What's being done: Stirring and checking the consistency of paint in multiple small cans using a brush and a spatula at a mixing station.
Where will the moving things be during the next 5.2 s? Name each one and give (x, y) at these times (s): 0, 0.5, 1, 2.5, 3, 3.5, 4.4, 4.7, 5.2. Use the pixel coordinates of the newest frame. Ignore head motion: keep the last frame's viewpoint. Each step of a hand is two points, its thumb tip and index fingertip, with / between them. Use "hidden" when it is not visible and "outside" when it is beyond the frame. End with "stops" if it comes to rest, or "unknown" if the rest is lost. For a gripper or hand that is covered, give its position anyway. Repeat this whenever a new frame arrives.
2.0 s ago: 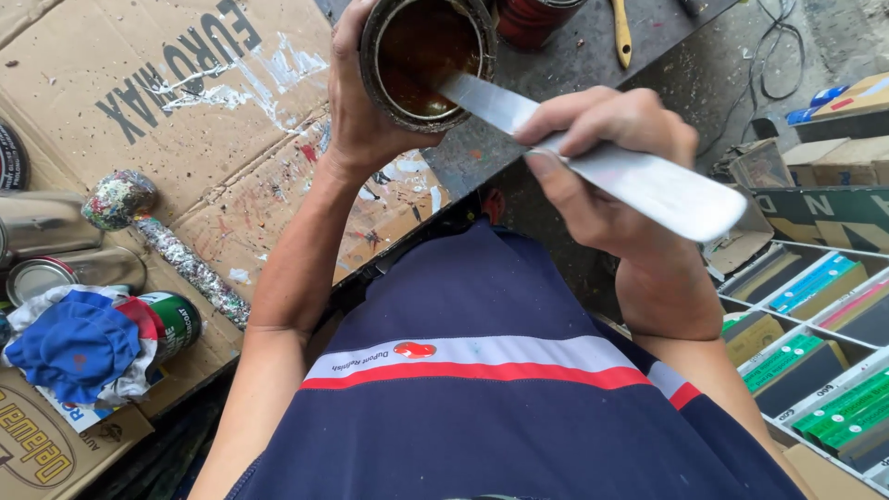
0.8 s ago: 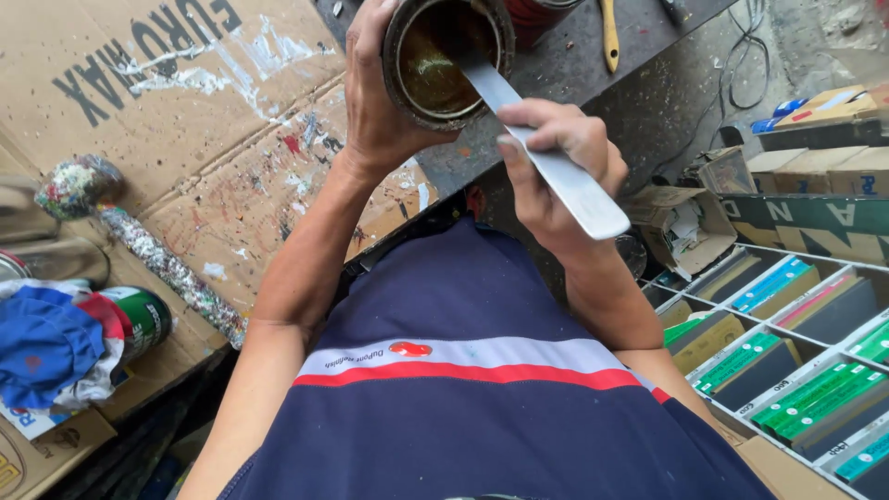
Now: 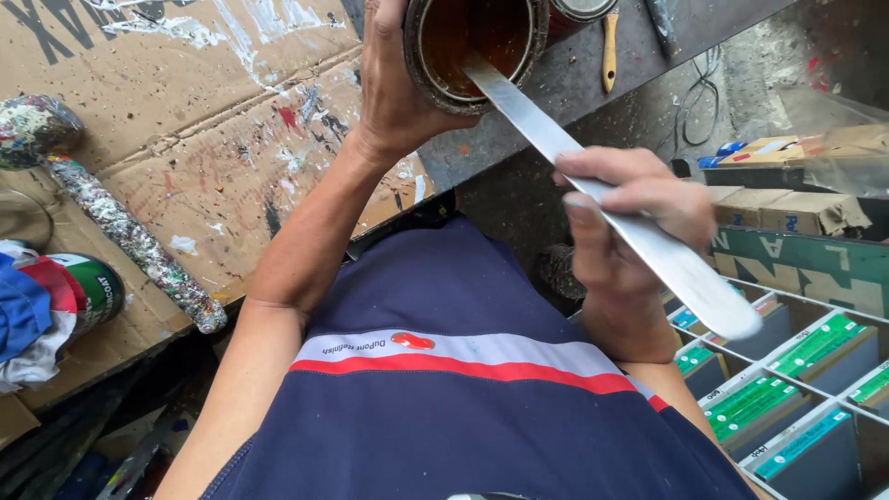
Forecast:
open can of amber paint: (475, 42) (470, 78) (469, 79) (467, 71) (466, 70) (466, 65) (463, 74) (468, 65) (466, 66)
long metal spatula: (590, 181) (555, 48) (542, 72) (543, 26) (511, 5) (510, 2) (517, 56) (529, 2) (518, 41)
left hand: (488, 99)/outside (481, 120)/(435, 32) (477, 128)/(435, 42) (471, 126)/(437, 29) (468, 123)/(438, 21) (466, 118)/(442, 15) (469, 128)/(446, 10) stops
right hand: (576, 199)/(615, 197) (609, 20)/(565, 41) (592, 69)/(522, 71) (593, 8)/(514, 21) outside/(519, 2) outside/(497, 10) outside/(503, 43) outside/(498, 15) outside/(492, 38)

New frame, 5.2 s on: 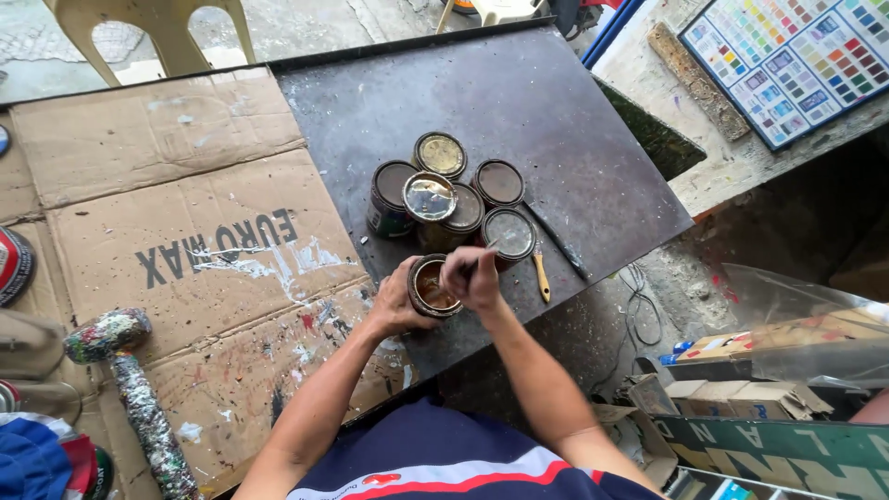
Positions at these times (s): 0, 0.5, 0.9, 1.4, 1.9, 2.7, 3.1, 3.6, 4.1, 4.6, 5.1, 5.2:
long metal spatula: (468, 269) (471, 261) (474, 274) (480, 261) (482, 262) (475, 269) (458, 270) (470, 269) (494, 272) (472, 253) (481, 260) (472, 249)
right hand: (504, 237)/(452, 268) (507, 225)/(458, 252) (506, 247)/(454, 265) (519, 235)/(465, 267) (510, 240)/(457, 269) (508, 247)/(457, 269) (487, 246)/(442, 271) (499, 240)/(449, 273) (543, 270)/(483, 268) (489, 237)/(453, 274) (508, 244)/(458, 271) (505, 240)/(453, 259)

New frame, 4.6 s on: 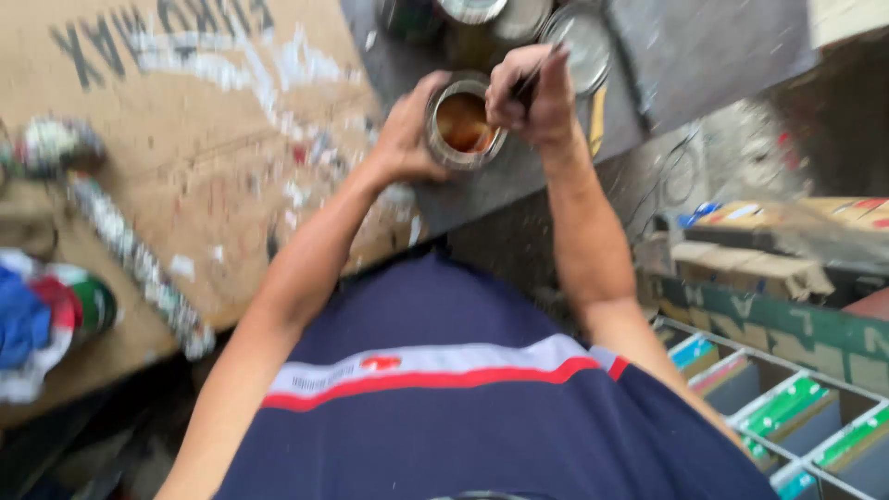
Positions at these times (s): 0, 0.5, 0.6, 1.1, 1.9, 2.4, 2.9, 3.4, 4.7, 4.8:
long metal spatula: (524, 87) (531, 98) (522, 80) (514, 77) (545, 78) (533, 64) (496, 78) (517, 83) (517, 56) (527, 83)
left hand: (453, 180)/(445, 90) (462, 182)/(452, 82) (462, 183)/(452, 83) (470, 181)/(436, 87) (462, 187)/(454, 87) (464, 169)/(440, 79) (492, 161)/(416, 100) (484, 160)/(431, 93) (485, 156)/(433, 84) (484, 157)/(433, 86)
right hand: (557, 65)/(490, 115) (577, 79)/(497, 110) (573, 71)/(491, 91) (572, 68)/(487, 86) (597, 61)/(507, 94) (590, 39)/(503, 75) (554, 18)/(514, 74) (556, 32)/(500, 95) (563, 7)/(499, 78) (567, 21)/(504, 95)

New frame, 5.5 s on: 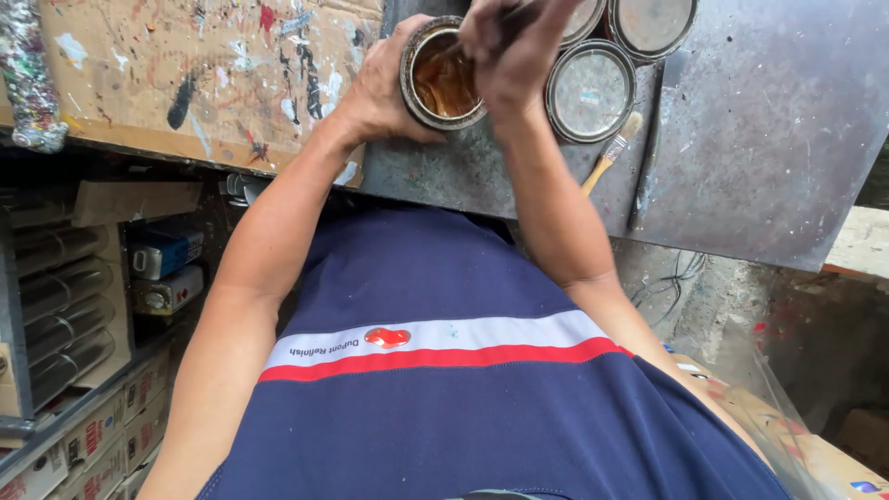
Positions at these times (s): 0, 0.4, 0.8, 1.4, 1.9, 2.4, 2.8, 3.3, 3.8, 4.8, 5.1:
open can of amber paint: (447, 75) (443, 77) (429, 85) (443, 77) (442, 89) (441, 93) (439, 92) (444, 90) (443, 88) stops
long metal spatula: (506, 25) (507, 20) (485, 42) (478, 78) (499, 89) (465, 99) (466, 109) (515, 86) (513, 55) (503, 54) (522, 36)
left hand: (447, 133)/(432, 25) (433, 144)/(428, 27) (430, 146)/(429, 24) (441, 143)/(421, 20) (424, 146)/(457, 32) (431, 152)/(437, 39) (419, 146)/(445, 32) (442, 142)/(422, 33) (436, 138)/(425, 30) stops
right hand: (581, 10)/(481, 45) (565, 16)/(464, 55) (542, 25)/(445, 40) (522, 61)/(441, 67) (563, 88)/(476, 74) (531, 103)/(443, 97) (544, 99)/(452, 97) (586, 109)/(495, 67) (555, 36)/(479, 45) (562, 57)/(475, 64) (555, 16)/(482, 32)

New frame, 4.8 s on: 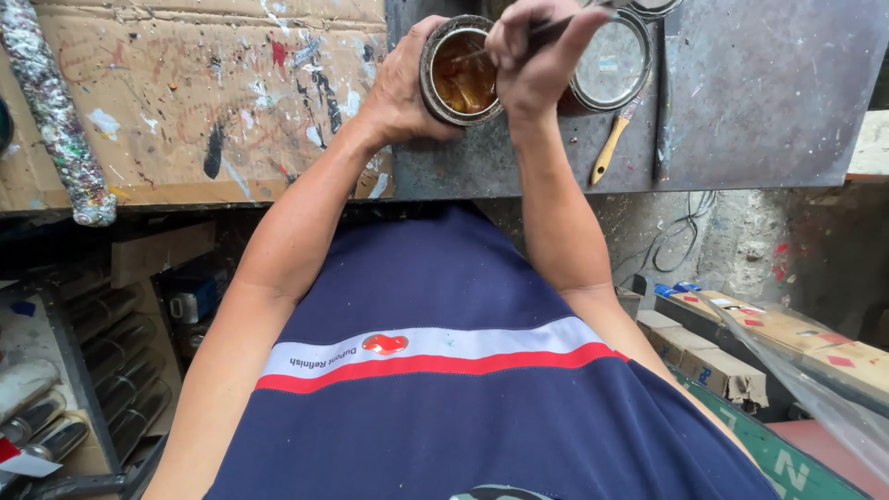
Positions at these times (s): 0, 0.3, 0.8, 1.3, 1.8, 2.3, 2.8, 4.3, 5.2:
long metal spatula: (539, 32) (560, 11) (564, 22) (537, 22) (547, 53) (541, 72) (547, 9) (517, 13) (510, 18)
left hand: (464, 126)/(448, 24) (466, 126)/(444, 24) (479, 124)/(450, 25) (478, 124)/(453, 23) (482, 121)/(458, 20) (502, 120)/(452, 35) (479, 129)/(440, 14) (478, 119)/(433, 6) (480, 116)/(429, 10)
right hand: (602, 23)/(509, 47) outside/(515, 15) (618, 17)/(517, 42) (597, 7)/(506, 44) (614, 15)/(517, 55) (575, 34)/(492, 69) outside/(512, 52) outside/(479, 22) outside/(470, 31)

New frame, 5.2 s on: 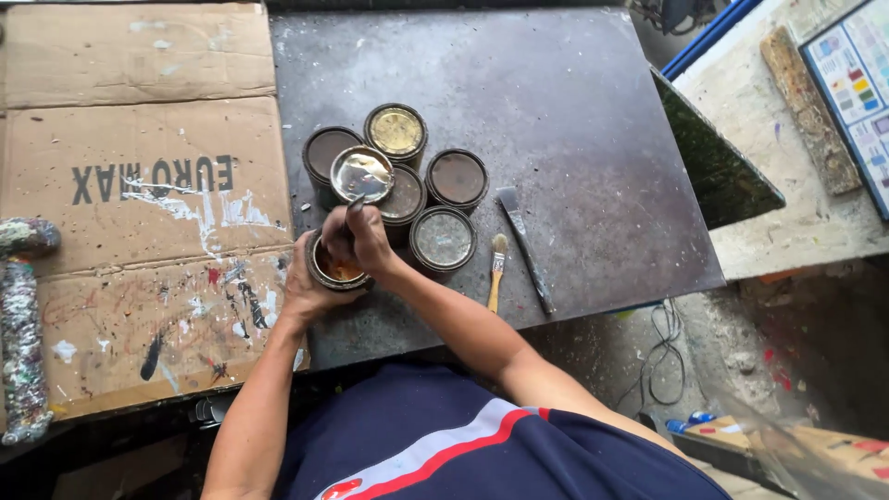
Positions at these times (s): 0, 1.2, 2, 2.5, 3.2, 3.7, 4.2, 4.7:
long metal spatula: (349, 224) (351, 207) (356, 228) (362, 237) (346, 235) (349, 242) (449, 264) (479, 270)
left hand: (362, 289)/(312, 228) (359, 293)/(314, 226) (343, 300)/(328, 226) (340, 295)/(323, 226) (332, 295)/(325, 225) stops
right hand: (353, 197)/(325, 236) (363, 176)/(324, 216) (370, 210)/(335, 234) (377, 224)/(341, 232) (371, 226)/(334, 240) (371, 220)/(352, 231) (528, 259)/(506, 235) (572, 272)/(549, 244)

